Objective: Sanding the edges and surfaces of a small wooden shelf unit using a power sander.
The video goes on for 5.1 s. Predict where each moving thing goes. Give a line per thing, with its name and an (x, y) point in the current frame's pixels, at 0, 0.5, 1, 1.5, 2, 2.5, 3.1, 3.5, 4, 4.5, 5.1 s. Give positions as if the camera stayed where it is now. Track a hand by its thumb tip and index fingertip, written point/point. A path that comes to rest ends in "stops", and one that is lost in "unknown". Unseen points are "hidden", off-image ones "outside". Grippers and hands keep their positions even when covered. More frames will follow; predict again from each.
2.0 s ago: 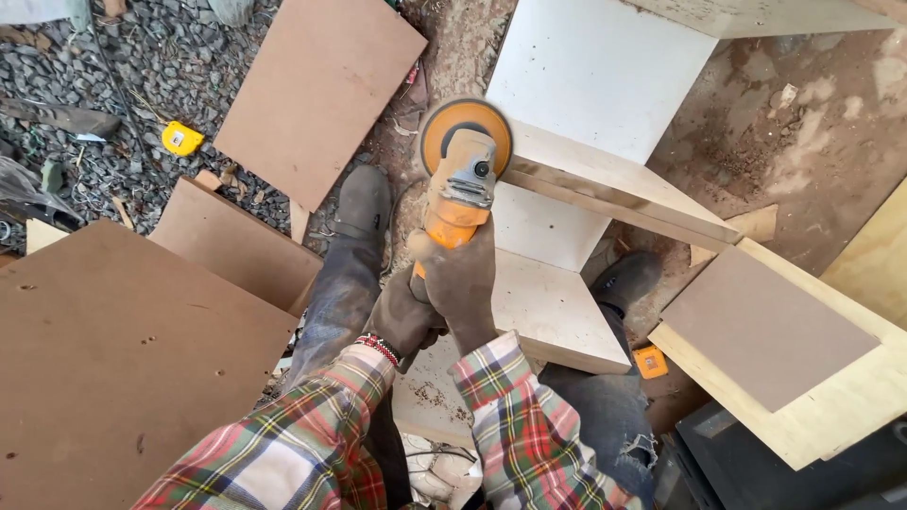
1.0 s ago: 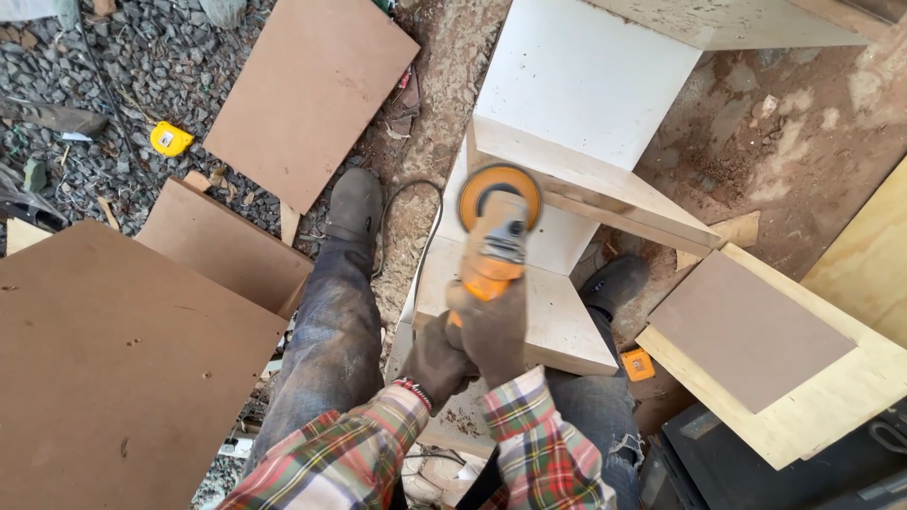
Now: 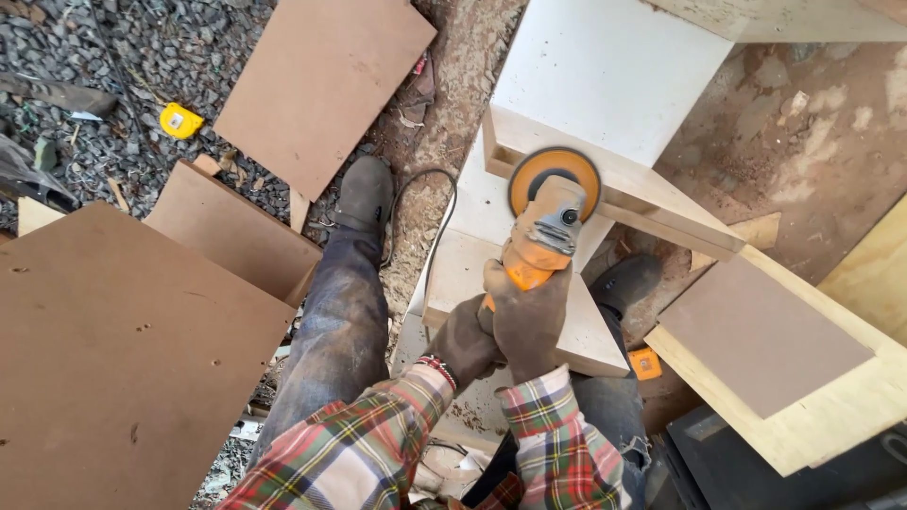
orange and grey power disc sander: (543, 238) (538, 224) (500, 221) (510, 227) (524, 230) (514, 230) (606, 266) (581, 246) (564, 242) (558, 241) (607, 249)
left hand: (504, 348)/(497, 319) (506, 342)/(497, 313) (496, 342)/(489, 312) (498, 345)/(490, 312) (507, 349)/(498, 313) (513, 357)/(503, 317) (580, 380)/(564, 336) (573, 374)/(557, 328) (563, 372)/(549, 324) (561, 374)/(546, 323) (586, 375)/(568, 319)
right hand: (492, 267)/(533, 247) (486, 253)/(507, 248) (464, 266)/(490, 239) (467, 263)/(491, 254) (476, 266)/(517, 244) (470, 268)/(512, 253) (562, 292)/(608, 274) (541, 279)/(583, 260) (521, 276)/(564, 257) (517, 276)/(563, 259) (556, 278)/(603, 258)

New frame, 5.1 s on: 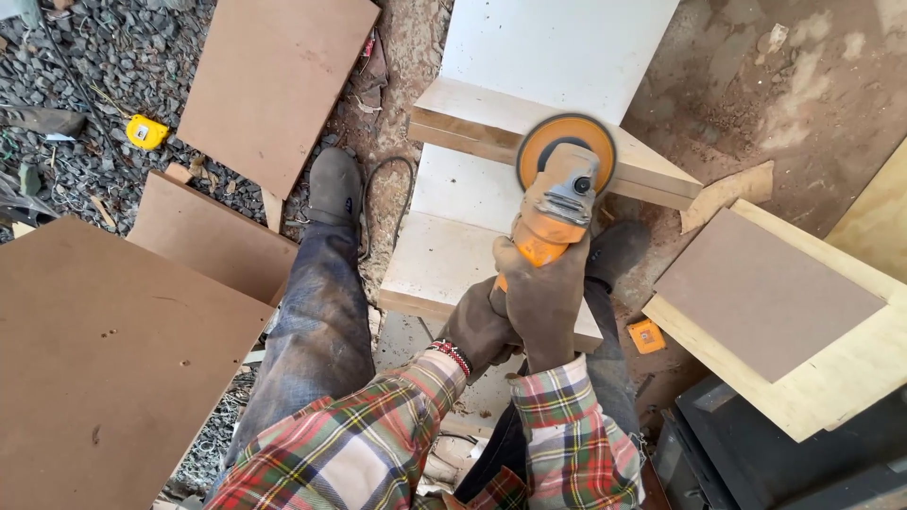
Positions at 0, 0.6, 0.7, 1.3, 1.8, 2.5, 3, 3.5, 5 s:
orange and grey power disc sander: (554, 210) (514, 204) (538, 205) (518, 205) (512, 205) (542, 209) (512, 205) (485, 200) (720, 270)
left hand: (542, 344)/(528, 289) (525, 344)/(512, 285) (535, 342)/(520, 283) (531, 348)/(517, 286) (534, 351)/(521, 284) (548, 354)/(533, 284) (541, 360)/(529, 285) (529, 358)/(520, 279) (519, 225)/(514, 144)
right hand: (500, 245)/(549, 219) (468, 239)/(516, 222) (484, 241)/(533, 222) (473, 240)/(519, 222) (469, 243)/(517, 225) (490, 240)/(544, 222) (469, 244)/(505, 230) (438, 238)/(483, 215) (658, 267)/(693, 252)

